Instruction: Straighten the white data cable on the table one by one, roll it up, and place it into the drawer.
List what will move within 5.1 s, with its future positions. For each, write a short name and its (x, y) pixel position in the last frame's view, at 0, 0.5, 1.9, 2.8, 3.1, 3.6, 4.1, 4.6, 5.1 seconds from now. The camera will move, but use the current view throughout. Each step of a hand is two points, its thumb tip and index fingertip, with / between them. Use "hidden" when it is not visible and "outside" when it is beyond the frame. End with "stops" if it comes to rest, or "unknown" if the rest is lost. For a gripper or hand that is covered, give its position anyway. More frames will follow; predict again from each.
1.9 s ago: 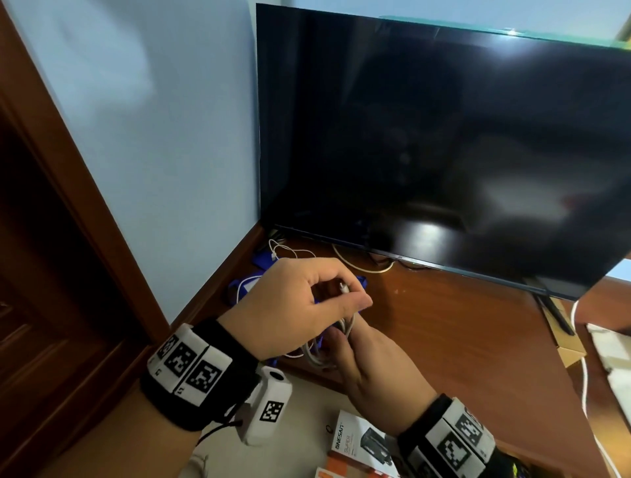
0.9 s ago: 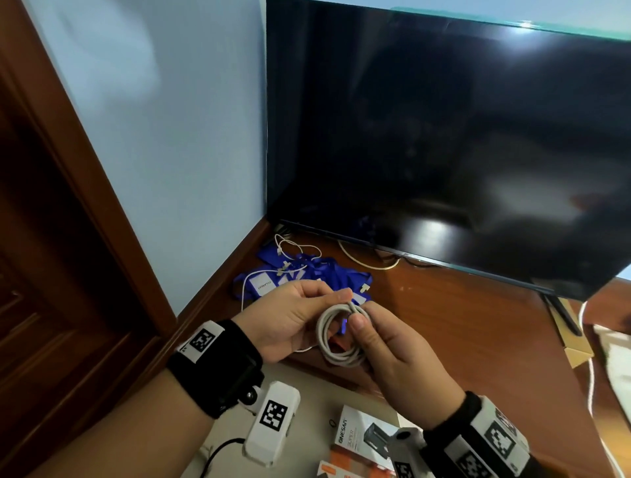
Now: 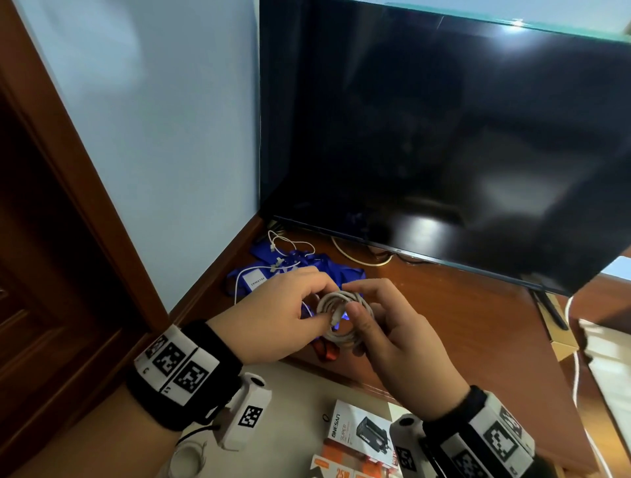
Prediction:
white data cable, small coil: (342, 317) (334, 333) (276, 409) (219, 407) (203, 413) (195, 421) (195, 421) hidden hidden
long white USB data cable: (275, 261) (275, 261) (275, 261) (275, 261) (275, 261) (275, 261) (247, 274) (262, 235) (283, 159)
left hand: (341, 317)/(346, 308) (327, 320)/(334, 305) (258, 396)/(255, 386) (194, 395)/(200, 389) (180, 387)/(187, 383) (195, 362)/(203, 356) (254, 320)/(250, 313) (269, 231)/(273, 227) (285, 93)/(292, 94)
right hand: (352, 309)/(345, 294) (345, 311)/(335, 305) (284, 382)/(273, 386) (234, 404)/(230, 404) (220, 408)/(215, 408) (217, 401)/(218, 400) (284, 357)/(282, 361) (282, 261)/(296, 220) (308, 201)/(314, 201)

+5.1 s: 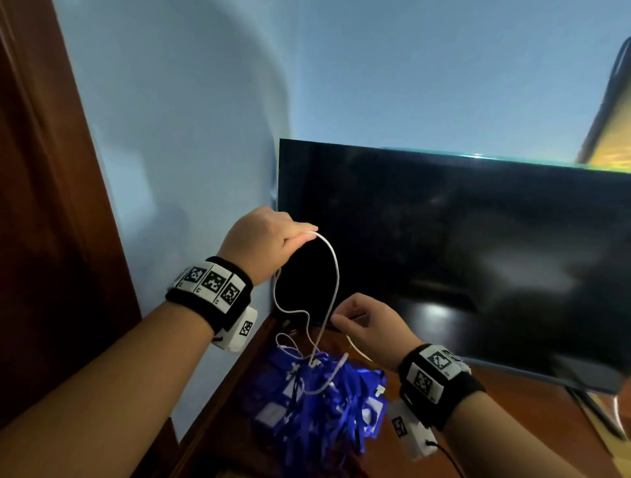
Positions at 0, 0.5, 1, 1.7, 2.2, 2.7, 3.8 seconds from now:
long white USB data cable: (314, 296) (340, 260) (331, 272) (336, 309) (348, 336) (346, 306) (394, 324)
left hand: (310, 233)/(315, 229) (341, 217)/(347, 210) (300, 243)/(304, 239) (302, 281)/(308, 277) (350, 282)/(358, 274) (290, 275)/(292, 262) (393, 332)/(399, 326)
right hand: (332, 319)/(337, 318) (373, 289)/(396, 261) (431, 315)/(438, 285) (467, 313)/(454, 306) (355, 322)/(362, 318) (418, 317)/(416, 331) (442, 312)/(446, 336)

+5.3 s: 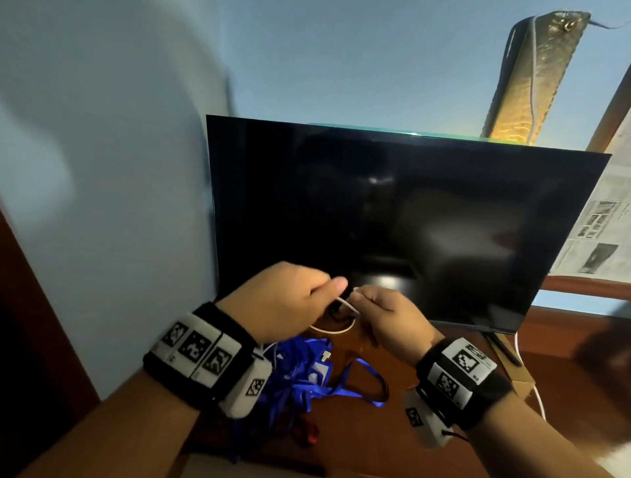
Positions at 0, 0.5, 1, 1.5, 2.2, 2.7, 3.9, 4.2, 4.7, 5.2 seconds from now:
long white USB data cable: (342, 304) (347, 262) (393, 268) (365, 275) (373, 272) (368, 257) (368, 291) (395, 267) (367, 320) (361, 315)
left hand: (344, 278)/(315, 307) (333, 253)/(321, 297) (359, 280)/(340, 325) (332, 205)/(314, 252) (367, 246)/(337, 290) (340, 225)/(314, 273) (333, 253)/(310, 299) (350, 310)/(331, 350) (355, 294)/(325, 321) (330, 278)/(308, 311)
right hand: (352, 292)/(347, 316) (369, 230)/(355, 257) (401, 209)/(395, 227) (381, 248)/(364, 288) (395, 230)/(385, 247) (392, 224)/(386, 266) (389, 261)/(382, 307) (423, 232)/(402, 241) (369, 303)/(374, 321) (369, 282)/(382, 336)

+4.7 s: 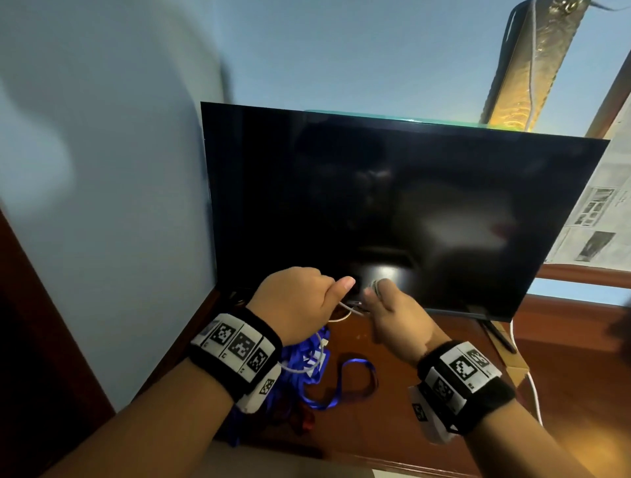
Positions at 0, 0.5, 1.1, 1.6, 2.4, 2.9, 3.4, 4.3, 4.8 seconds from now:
long white USB data cable: (361, 305) (354, 298) (384, 255) (347, 310) (365, 346) (353, 321) (348, 307) (343, 299) (355, 294)
left hand: (349, 278)/(320, 305) (323, 262)/(303, 295) (355, 330)/(356, 344) (327, 294)/(341, 307) (375, 341)/(363, 352) (356, 292)/(348, 303) (332, 266)/(330, 284) (323, 279)/(334, 274) (334, 284)/(339, 279)
right hand: (363, 288)/(368, 306) (362, 265)/(374, 317) (388, 229)/(372, 238) (358, 281)/(364, 319) (363, 272)/(361, 315) (353, 290)/(347, 324) (354, 275)/(334, 299) (369, 266)/(360, 295) (377, 262)/(368, 289)

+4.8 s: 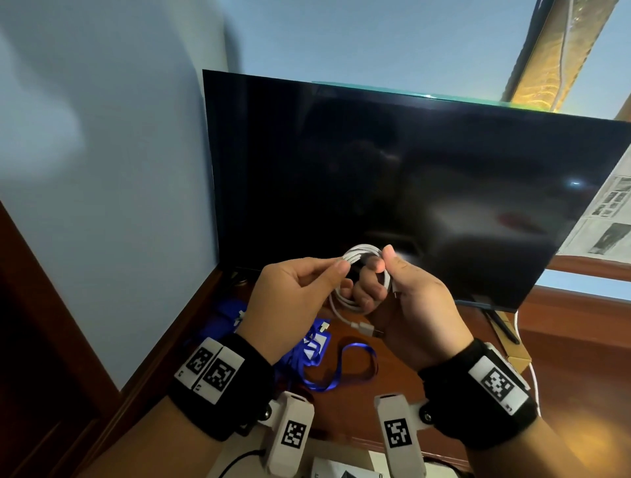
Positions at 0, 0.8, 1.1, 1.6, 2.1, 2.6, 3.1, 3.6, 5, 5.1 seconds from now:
long white USB data cable: (362, 279) (328, 271) (327, 263) (345, 273) (355, 276) (344, 295) (350, 306) (328, 331) (184, 462) (184, 465)
left hand: (340, 268)/(345, 262) (312, 260)/(333, 277) (321, 253)/(325, 279) (326, 251)/(335, 279) (338, 254)/(346, 280) (330, 272)/(337, 286) (332, 273)/(334, 285) (317, 303)/(314, 323) (183, 441)/(182, 434) (169, 451)/(174, 437)
right hand: (387, 246)/(376, 274) (332, 317)/(334, 311) (350, 295)/(348, 304) (358, 277)/(356, 281) (357, 289)/(345, 283) (360, 315)/(366, 271) (338, 319)/(352, 274) (324, 344)/(321, 335) (202, 464)/(200, 453) (202, 466)/(201, 456)

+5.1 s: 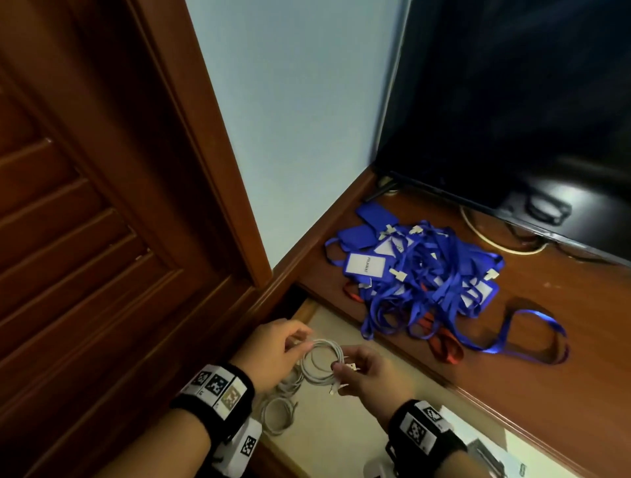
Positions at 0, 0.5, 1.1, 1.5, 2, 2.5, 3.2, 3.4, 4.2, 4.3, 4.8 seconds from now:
long white USB data cable: (322, 363) (312, 344) (309, 335) (317, 354) (321, 362) (306, 346) (322, 351) (321, 348) (320, 357) (322, 358) (366, 359)
left hand: (310, 344)/(315, 333) (293, 331)/(301, 322) (292, 319)/(302, 312) (295, 321)/(303, 314) (294, 335)/(301, 329) (284, 335)/(292, 329) (323, 370)/(311, 352) (315, 350)/(303, 343) (305, 355)/(299, 354) (304, 353)/(299, 354) (360, 346)/(364, 345)
right hand: (335, 368)/(334, 358) (324, 354)/(317, 340) (322, 358)/(316, 340) (331, 383)/(324, 367) (319, 387)/(324, 385) (305, 364)/(310, 343) (351, 405)/(345, 391) (359, 411)/(353, 397) (366, 410)/(362, 394) (369, 411)/(365, 394) (377, 382)/(406, 326)

